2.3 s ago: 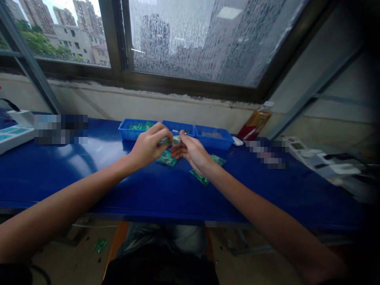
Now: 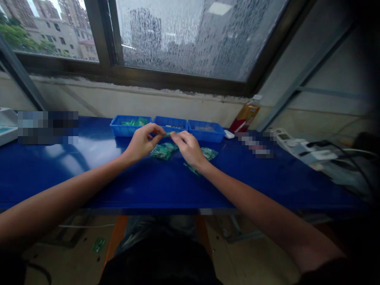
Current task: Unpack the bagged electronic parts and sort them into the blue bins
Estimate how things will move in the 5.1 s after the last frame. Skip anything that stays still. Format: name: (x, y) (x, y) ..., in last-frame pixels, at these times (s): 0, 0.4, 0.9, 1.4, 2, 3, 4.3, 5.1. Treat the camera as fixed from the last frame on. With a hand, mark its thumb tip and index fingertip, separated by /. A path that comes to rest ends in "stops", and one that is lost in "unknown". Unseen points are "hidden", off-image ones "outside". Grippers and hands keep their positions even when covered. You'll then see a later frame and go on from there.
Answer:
left hand: (164, 136)/(165, 135) (164, 130)/(168, 137) (164, 136)/(166, 133) (160, 124)/(165, 138) (170, 143)/(171, 142) (164, 127)/(167, 142) (163, 132)/(163, 132) (164, 133)/(165, 134)
right hand: (171, 134)/(170, 142) (174, 134)/(172, 133) (171, 132)/(168, 140) (170, 138)/(165, 133) (176, 130)/(178, 140) (171, 135)/(167, 138) stops

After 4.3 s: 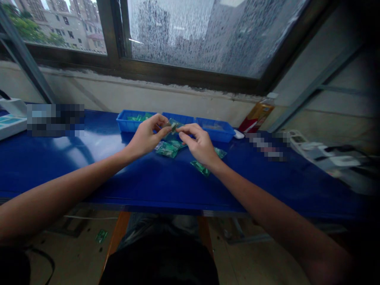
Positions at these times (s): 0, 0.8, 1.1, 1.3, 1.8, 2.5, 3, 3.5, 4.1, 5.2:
clear bag of green parts: (173, 127) (172, 127) (180, 132) (181, 128) (174, 125) (180, 132) (173, 127) (177, 129) (147, 104) hidden
left hand: (171, 129)/(171, 129) (172, 130)/(172, 131) (167, 137)/(179, 135) (176, 142)/(180, 136) (170, 131)/(169, 130) (173, 135)/(175, 138) (169, 130)/(169, 131) (172, 124)/(175, 136) (146, 104)/(143, 103) (156, 128)/(152, 121)
right hand: (180, 132)/(175, 133) (182, 133)/(175, 132) (183, 126)/(180, 137) (183, 129)/(182, 135) (185, 134)/(177, 135) (179, 135)/(174, 130) (175, 138)/(171, 136) (180, 132)/(175, 134) (180, 136)/(173, 136) (172, 144)/(171, 146)

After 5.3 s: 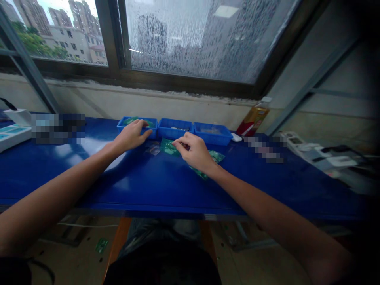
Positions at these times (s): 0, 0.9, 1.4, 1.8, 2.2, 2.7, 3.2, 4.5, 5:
bag of green circuit boards: (170, 147) (175, 138) (179, 132) (173, 136) (181, 139) (183, 130) (171, 142) (169, 134) (175, 138)
left hand: (152, 131)/(149, 126) (169, 142)/(176, 137) (171, 134)/(175, 140) (168, 135)/(166, 138) (167, 136)/(174, 136) (162, 124)/(165, 134) (168, 133)/(167, 141) (167, 136)/(165, 134) (167, 143)/(173, 144)
right hand: (173, 143)/(173, 147) (180, 131)/(178, 143) (181, 135)/(179, 135) (185, 141)/(173, 135) (182, 130)/(179, 139) (185, 132)/(186, 129) (177, 142)/(172, 140) (176, 143)/(171, 141) (179, 139)/(180, 141)

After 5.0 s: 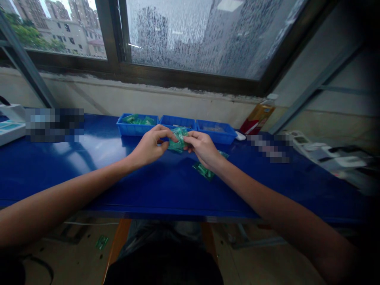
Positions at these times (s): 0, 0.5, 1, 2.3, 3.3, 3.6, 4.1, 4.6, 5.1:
bag of green circuit boards: (179, 136) (176, 137) (179, 135) (173, 134) (160, 120) (143, 119) hidden hidden hidden
bag of green circuit boards: (223, 156) (223, 156) (223, 156) (223, 156) (223, 156) (223, 156) (210, 143) (171, 140) (151, 108)
left hand: (169, 141)/(176, 142) (174, 138)/(170, 139) (175, 145)/(177, 145) (171, 134)/(167, 138) (153, 122)/(152, 121) (138, 116)/(137, 115) (154, 119)/(153, 117) (176, 138)/(173, 143) (149, 114)/(147, 117)
right hand: (182, 137)/(182, 139) (187, 138)/(180, 138) (183, 134)/(184, 135) (182, 140)/(175, 137) (182, 140)/(176, 135) (210, 145)/(210, 146) (199, 146)/(198, 134) (176, 146)/(176, 147) (157, 153)/(153, 140)

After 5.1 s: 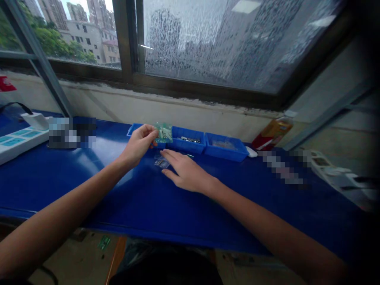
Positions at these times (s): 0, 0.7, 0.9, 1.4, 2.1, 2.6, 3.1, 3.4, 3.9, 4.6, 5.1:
bag of green circuit boards: (163, 133) (185, 143) (191, 149) (182, 158) (180, 163) (185, 167) (180, 170) (185, 168) (181, 163) (185, 164) (176, 163)
left hand: (159, 131)/(157, 133) (174, 153)/(175, 157) (173, 149)/(175, 157) (173, 154)/(173, 154) (170, 149)/(168, 148) (173, 149)/(175, 148) (178, 156)/(171, 152) (175, 160)/(175, 158) (173, 146)/(175, 157) (176, 161)/(180, 160) (174, 151)/(171, 151)
right hand: (165, 170)/(161, 155) (184, 153)/(183, 159) (186, 158)/(183, 157) (183, 145)/(179, 155) (183, 158)/(177, 155) (185, 154)/(184, 152) (189, 156)/(182, 157) (185, 149)/(182, 160) (185, 155)/(183, 156) (186, 149)/(185, 158) (187, 157)/(179, 155)

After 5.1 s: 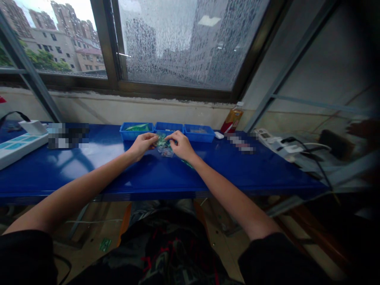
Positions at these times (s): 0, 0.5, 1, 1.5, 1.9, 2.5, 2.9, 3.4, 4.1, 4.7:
bag of green circuit boards: (161, 142) (164, 140) (166, 138) (161, 143) (130, 126) (135, 127) (139, 127) stops
small clear bag of metal parts: (165, 151) (165, 151) (165, 151) (165, 151) (165, 151) (165, 149) (165, 144) (165, 139) (159, 141) (163, 140)
left hand: (160, 137)/(158, 138) (159, 138)/(159, 136) (158, 137)/(162, 136) (159, 136)/(157, 138) (131, 122)/(131, 122) (140, 126)/(136, 120) (163, 138)/(162, 150) (159, 139)/(162, 139) (159, 137)/(159, 140) (161, 135)/(163, 143)
right hand: (170, 141)/(165, 141) (167, 136)/(168, 145) (169, 138)/(168, 133) (168, 141)/(163, 140) (166, 144)/(166, 143) (164, 151)/(161, 148) (168, 143)/(166, 144) (164, 136)/(163, 144) (162, 145)/(161, 146) (167, 142)/(164, 142)

